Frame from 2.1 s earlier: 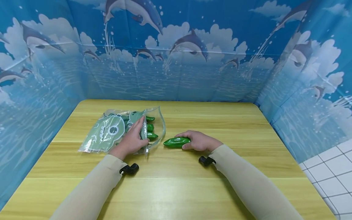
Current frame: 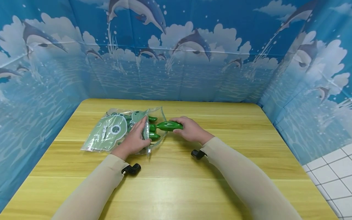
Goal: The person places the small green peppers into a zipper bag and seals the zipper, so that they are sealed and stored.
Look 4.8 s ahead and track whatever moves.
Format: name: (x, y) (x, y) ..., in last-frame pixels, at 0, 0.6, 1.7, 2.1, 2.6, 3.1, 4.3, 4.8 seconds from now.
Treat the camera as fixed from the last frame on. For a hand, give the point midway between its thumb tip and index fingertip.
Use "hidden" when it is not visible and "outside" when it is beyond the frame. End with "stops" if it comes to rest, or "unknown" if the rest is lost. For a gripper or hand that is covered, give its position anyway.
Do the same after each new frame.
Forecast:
small green pepper: (170, 126) (162, 127) (155, 128) (153, 129) stops
right hand: (176, 125) (170, 126) (163, 128) stops

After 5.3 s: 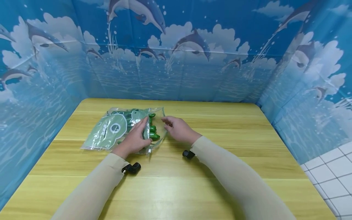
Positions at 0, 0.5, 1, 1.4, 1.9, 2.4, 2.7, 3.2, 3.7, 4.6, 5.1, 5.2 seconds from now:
right hand: (168, 123) (176, 121) (182, 120) (187, 120) (190, 119) (191, 119) (192, 118) (193, 119) (194, 120) (195, 124) unknown

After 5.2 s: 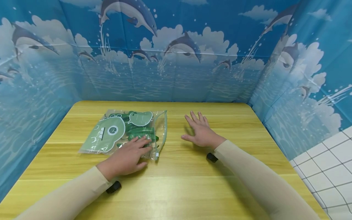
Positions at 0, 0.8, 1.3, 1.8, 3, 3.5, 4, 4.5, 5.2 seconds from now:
left hand: (156, 155) (158, 156) (158, 156) (159, 156) (156, 147) (158, 143) stops

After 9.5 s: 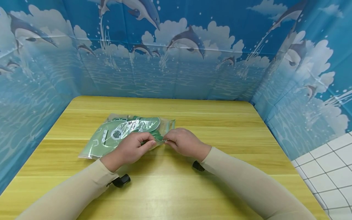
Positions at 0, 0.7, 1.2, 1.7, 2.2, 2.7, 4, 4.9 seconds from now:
right hand: (169, 143) (171, 141) (172, 141) (173, 140) (174, 138) (174, 138) (178, 135) (181, 133)

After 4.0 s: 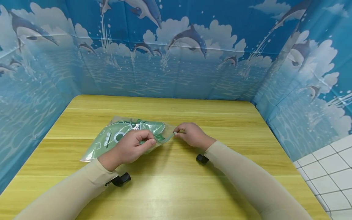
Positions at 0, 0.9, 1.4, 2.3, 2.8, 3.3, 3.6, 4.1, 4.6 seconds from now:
right hand: (179, 135) (182, 133) (185, 132) (186, 131) (186, 129) (186, 128) (186, 127) (186, 125) (189, 119)

